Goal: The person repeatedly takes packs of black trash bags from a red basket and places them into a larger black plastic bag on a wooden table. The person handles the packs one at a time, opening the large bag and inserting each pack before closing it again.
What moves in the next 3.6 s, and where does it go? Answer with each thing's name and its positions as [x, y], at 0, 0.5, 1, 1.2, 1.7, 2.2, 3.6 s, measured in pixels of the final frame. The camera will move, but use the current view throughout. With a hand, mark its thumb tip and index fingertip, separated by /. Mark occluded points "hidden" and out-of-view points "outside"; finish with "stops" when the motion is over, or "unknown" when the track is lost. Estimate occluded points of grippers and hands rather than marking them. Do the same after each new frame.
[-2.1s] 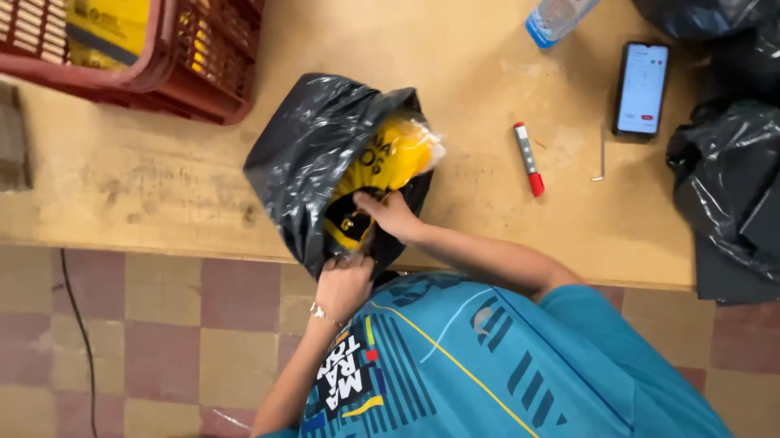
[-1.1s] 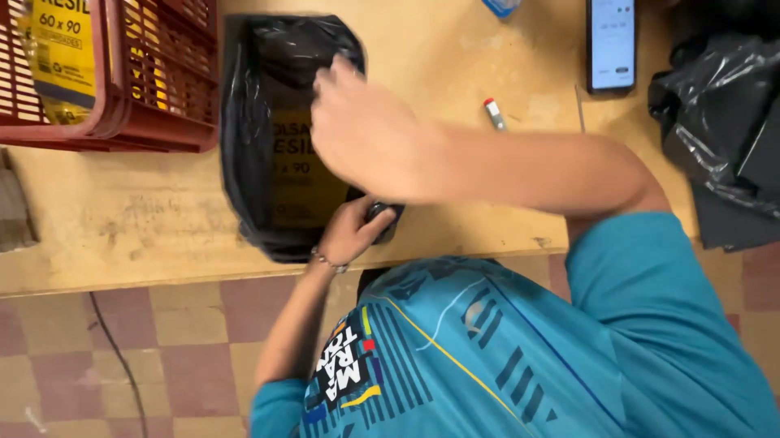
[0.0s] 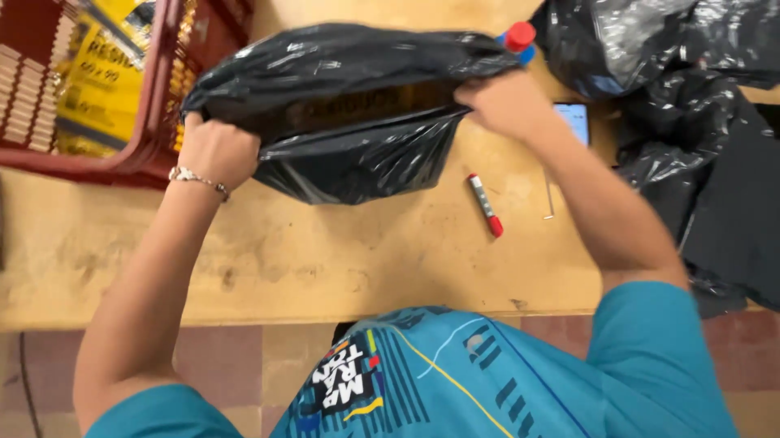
large black plastic bag: [347, 112] [372, 132] [369, 143] [369, 133] [363, 125] stops
bundle of yellow trash bag packs: [353, 105] [376, 120] [363, 123] stops
yellow trash bag pack: hidden hidden hidden hidden hidden [93, 104] [132, 103]
left hand: [244, 148]/[246, 161] [315, 145]/[298, 116] [309, 140]/[300, 112] [316, 145]/[311, 125] [323, 239]/[324, 232] [71, 92]/[75, 101] [182, 86]/[181, 70]
right hand: [473, 107]/[473, 99] [420, 111]/[428, 89] [415, 142]/[432, 115] [427, 153]/[436, 149] [434, 225]/[439, 231] [304, 254]/[307, 257] [291, 233]/[305, 236]

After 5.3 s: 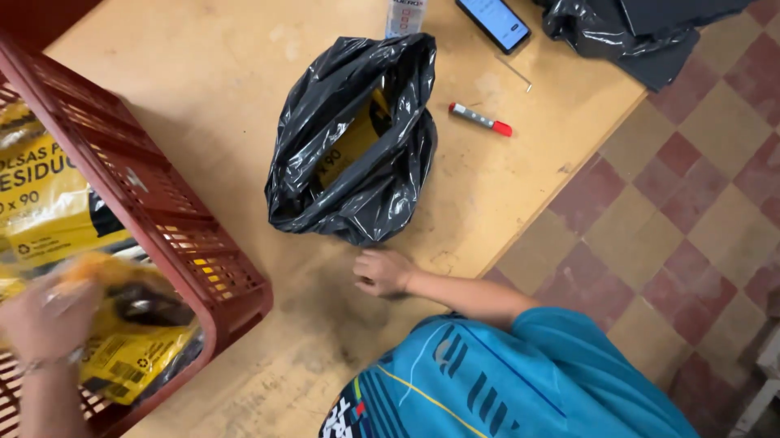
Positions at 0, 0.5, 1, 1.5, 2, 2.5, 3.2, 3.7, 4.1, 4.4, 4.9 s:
yellow trash bag pack: [128, 319] [142, 391] [431, 331] [470, 195] [459, 195] [463, 188] [456, 194] [398, 287] [333, 341] [340, 341] [340, 341]
few yellow trash bag packs: hidden hidden [335, 381] [443, 259] [431, 277] [425, 271] [425, 271] [425, 271] [447, 246] [445, 235] [455, 232]
yellow trash bag pack: hidden hidden hidden hidden [476, 130] [474, 138] [470, 148] stops
right hand: [353, 282]/[366, 277] outside/[205, 403] [465, 319]/[444, 304] [490, 198]/[494, 196] [495, 175]/[498, 143] [497, 232]/[470, 201] [476, 246]/[450, 217] [429, 233]/[444, 231] [448, 239]/[435, 225] [487, 197]/[489, 166] [492, 199]/[489, 188]

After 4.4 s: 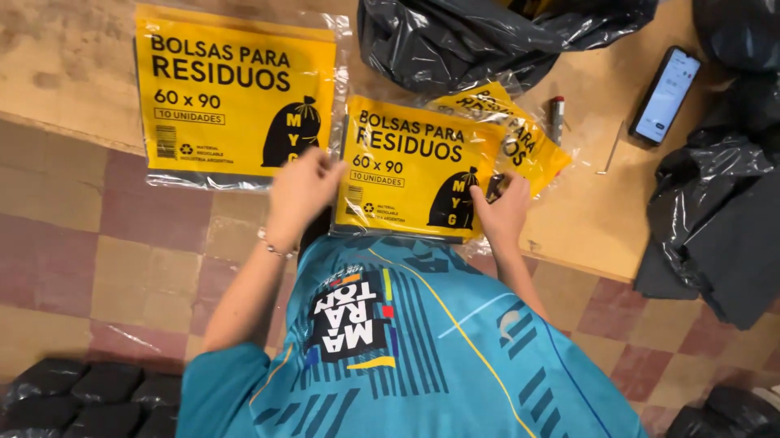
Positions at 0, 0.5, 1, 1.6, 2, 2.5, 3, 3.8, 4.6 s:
few yellow trash bag packs: [414, 168] [426, 174] [466, 172] [444, 165] [435, 178] [219, 107] [207, 80] [219, 93] hidden
yellow trash bag pack: [514, 140] [514, 140] [514, 140] [514, 140] [514, 140] [514, 140] [482, 163] [467, 175] [221, 89]
left hand: [352, 166]/[329, 172] [370, 187]/[356, 179] [416, 189]/[404, 142] [391, 177]/[367, 148] [365, 218]/[365, 178] [178, 130]/[154, 112] [260, 117]/[253, 95] [394, 176]/[401, 164] outside
right hand: [474, 190]/[506, 176] [471, 199]/[480, 190] [489, 191]/[498, 184] [479, 192]/[495, 178] [468, 152]/[489, 148] [326, 94]/[325, 87] [404, 163]/[413, 146] [516, 168]/[525, 159] [269, 45]/[294, 20]

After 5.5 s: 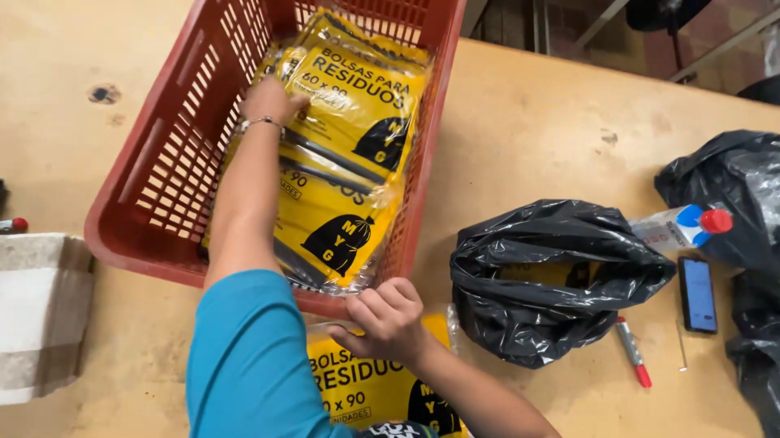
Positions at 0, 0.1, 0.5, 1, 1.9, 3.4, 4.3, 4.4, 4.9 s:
yellow trash bag pack: [351, 107] [355, 104] [321, 131] [337, 123] [412, 364] [380, 387] stops
yellow trash bag pack: [323, 219] [323, 219] [323, 219] [323, 219] [323, 219] [323, 219] [302, 199] stops
left hand: [309, 100]/[284, 105] [301, 109]/[284, 121] [264, 172]/[250, 162] [296, 142]/[273, 141] outside [284, 182]/[279, 171] [237, 208]/[229, 198] [231, 200]/[231, 213] [248, 208]/[229, 200]
right hand: [327, 333]/[352, 307] [331, 330]/[353, 302] [339, 330]/[357, 301] [336, 332]/[355, 301] [513, 375]/[506, 349] [323, 347]/[359, 328] [324, 315]/[359, 310] [325, 314]/[360, 311] [327, 322]/[364, 317]

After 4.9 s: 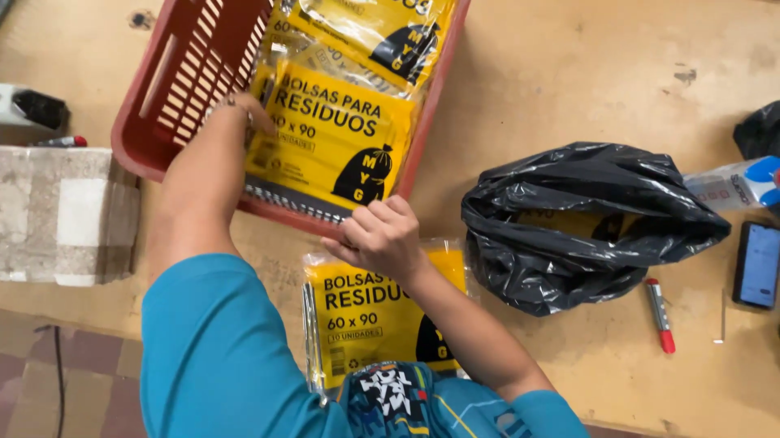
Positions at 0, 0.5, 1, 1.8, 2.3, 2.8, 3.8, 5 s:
yellow trash bag pack: [329, 140] [347, 197] [386, 317] [385, 317] stops
yellow trash bag pack: hidden [330, 177] hidden hidden hidden hidden hidden [351, 129]
right hand: [321, 240]/[360, 241] [329, 246]/[353, 224] [493, 281]/[487, 264] [436, 332]/[453, 301] [572, 343]/[573, 340] [745, 306]/outside [703, 325]/[727, 324] [362, 259]/[362, 239]

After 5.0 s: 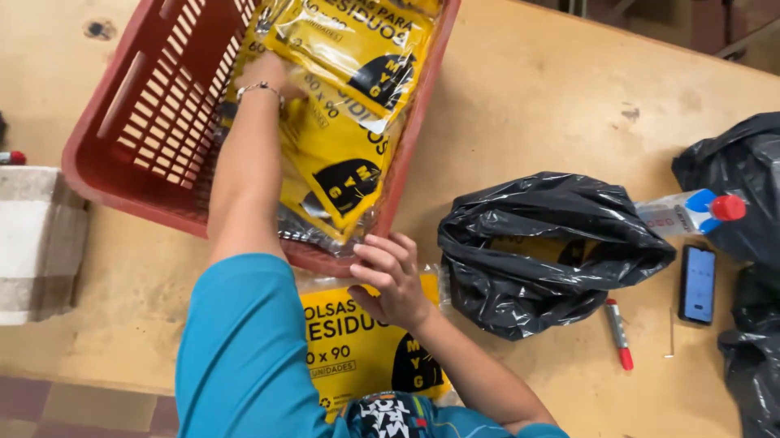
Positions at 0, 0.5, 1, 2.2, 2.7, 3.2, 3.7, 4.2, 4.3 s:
yellow trash bag pack: [331, 152] [366, 222] [427, 342] [385, 347] [393, 355] [392, 346] stops
right hand: [352, 291]/[353, 271] [388, 303]/[370, 269] [533, 305]/[516, 276] [447, 333]/[452, 306] [449, 343]/[450, 314] stops

